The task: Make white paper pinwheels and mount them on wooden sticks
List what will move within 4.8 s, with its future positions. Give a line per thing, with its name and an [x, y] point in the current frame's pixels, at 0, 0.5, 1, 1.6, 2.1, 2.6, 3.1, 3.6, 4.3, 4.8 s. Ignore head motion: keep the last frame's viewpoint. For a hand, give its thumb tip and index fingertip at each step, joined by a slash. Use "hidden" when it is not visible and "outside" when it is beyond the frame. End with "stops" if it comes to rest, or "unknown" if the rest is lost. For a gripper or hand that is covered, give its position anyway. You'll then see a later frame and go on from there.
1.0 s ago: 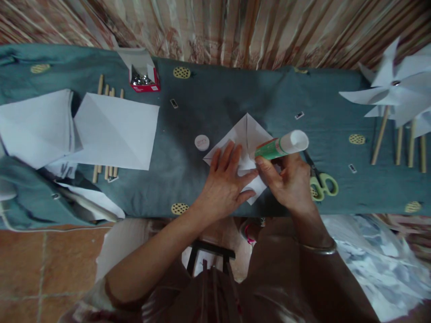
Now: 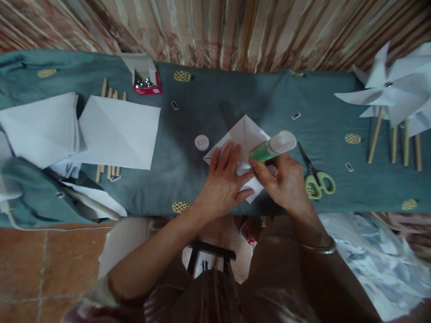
white paper square / pinwheel: [246, 158] [259, 172] [259, 172] [259, 172] [259, 172] [259, 172] [259, 172] [255, 165] [256, 159] [256, 158]
green and white glue stick: [271, 148] [319, 144] [302, 160] [273, 162] [269, 165] [242, 167] [192, 138] stops
white glue stick cap: [201, 142] [201, 142] [205, 143] [235, 165] [238, 165] [214, 173] [191, 160] [171, 149] stops
left hand: [251, 192]/[256, 172] [244, 178]/[250, 152] [208, 149]/[207, 135] [240, 174]/[234, 155] [242, 177]/[236, 158] [232, 177]/[229, 161] [188, 151]/[181, 129] [240, 192]/[243, 186] [242, 184]/[246, 173] [240, 178]/[246, 172]
right hand: [251, 161]/[259, 161] [334, 136]/[311, 143] [315, 151]/[299, 153] [292, 161]/[282, 160] [285, 164]/[277, 166] [259, 169]/[247, 167] [270, 178]/[264, 171] [267, 189]/[250, 180] [252, 174]/[249, 174] [254, 169]/[252, 168]

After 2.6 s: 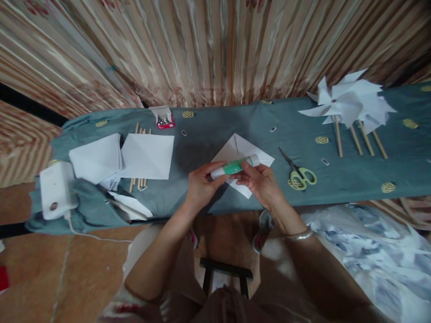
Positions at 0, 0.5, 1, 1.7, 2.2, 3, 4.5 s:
green and white glue stick: [236, 167] [198, 153] stops
white glue stick cap: [216, 173] [199, 167] [184, 162] stops
left hand: [229, 175]/[226, 165] [197, 162]/[190, 147] [239, 189]/[241, 185] [239, 182]/[241, 174] [236, 177]/[241, 173] stops
right hand: [243, 163]/[238, 166] [259, 174]/[254, 170] [259, 184]/[245, 178] [246, 173]/[244, 174] [247, 170]/[246, 170] [251, 169]/[240, 164] [264, 156]/[262, 143]

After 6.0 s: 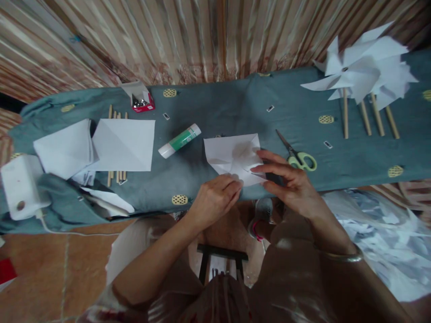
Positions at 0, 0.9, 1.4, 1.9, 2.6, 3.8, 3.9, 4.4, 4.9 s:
left hand: [239, 190]/[240, 189] [239, 193]/[242, 187] [240, 192]/[242, 187] [239, 192]/[242, 187] [236, 190]/[234, 193] [214, 175]/[221, 173] [208, 169]/[217, 169] [242, 189]/[241, 182] [239, 191]/[242, 189]
right hand: [260, 182]/[253, 173] [243, 172]/[245, 175] [243, 172]/[245, 174] [243, 175]/[231, 169] [233, 173]/[217, 173] [257, 151]/[258, 152] [257, 155]/[260, 157] [260, 161]/[262, 167] [270, 179]/[263, 172]

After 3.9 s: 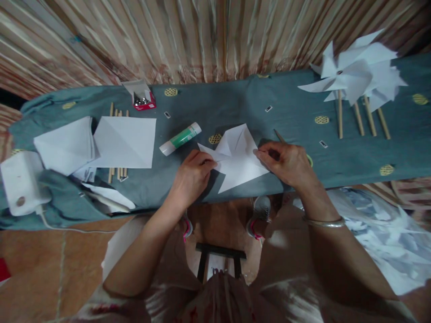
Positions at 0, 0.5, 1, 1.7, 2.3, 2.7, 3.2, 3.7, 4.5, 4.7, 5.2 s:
left hand: [209, 166]/[217, 166] [242, 185]/[241, 179] [238, 188]/[241, 186] [242, 191]/[243, 187] [243, 192]/[248, 185] [243, 191]/[248, 184] [242, 192]/[247, 184] [242, 192]/[246, 184] [242, 190]/[244, 186] [242, 190]/[244, 186] [218, 173]/[226, 171]
right hand: [256, 153]/[259, 156] [259, 159]/[261, 165] [269, 175]/[261, 169] [248, 168]/[247, 168] [243, 166]/[241, 169] [242, 166]/[242, 166] [243, 165]/[241, 167] [247, 172]/[236, 166] [251, 173]/[236, 166] [257, 167]/[245, 152] [264, 151]/[264, 144]

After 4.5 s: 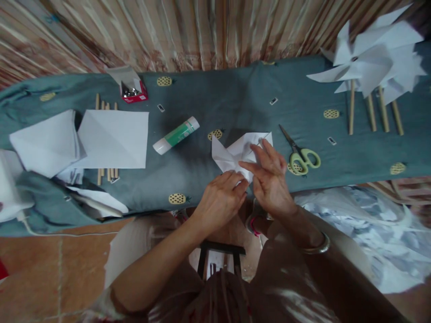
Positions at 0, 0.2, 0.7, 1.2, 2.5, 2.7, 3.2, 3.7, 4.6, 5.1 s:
white paper square / pinwheel: [239, 160] [240, 159] [238, 157] [240, 159] [247, 165] stops
left hand: [244, 192]/[246, 187] [244, 192]/[246, 187] [218, 174]/[226, 171] [249, 190]/[249, 183] [251, 196]/[249, 190] [249, 196]/[257, 187] stops
right hand: [254, 174]/[237, 166] [260, 167]/[247, 150] [268, 149]/[267, 141] [268, 158]/[266, 158] [257, 170]/[254, 173] [256, 171]/[254, 172] [253, 170]/[253, 171] [252, 170]/[255, 171] [260, 172]/[250, 164] [260, 173]/[248, 166]

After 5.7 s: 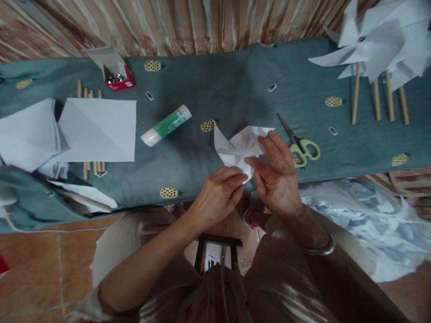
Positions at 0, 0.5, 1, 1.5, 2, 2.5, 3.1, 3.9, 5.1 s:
white paper square / pinwheel: [241, 155] [241, 155] [240, 155] [239, 155] [237, 157] [238, 155] [235, 154] [230, 157] [227, 151]
left hand: [243, 186]/[252, 181] [243, 186]/[250, 181] [243, 185]/[250, 181] [241, 182]/[249, 178] [219, 161]/[228, 157] [219, 161]/[214, 146] [226, 151]/[234, 156] [240, 164]/[232, 152] [227, 158]/[221, 146]
right hand: [254, 169]/[242, 164] [252, 168]/[241, 163] [249, 166]/[235, 155] [249, 170]/[236, 157] [253, 171]/[238, 160] [248, 168]/[238, 161] [235, 175]/[231, 156] [237, 191]/[230, 158] [267, 155]/[261, 129]

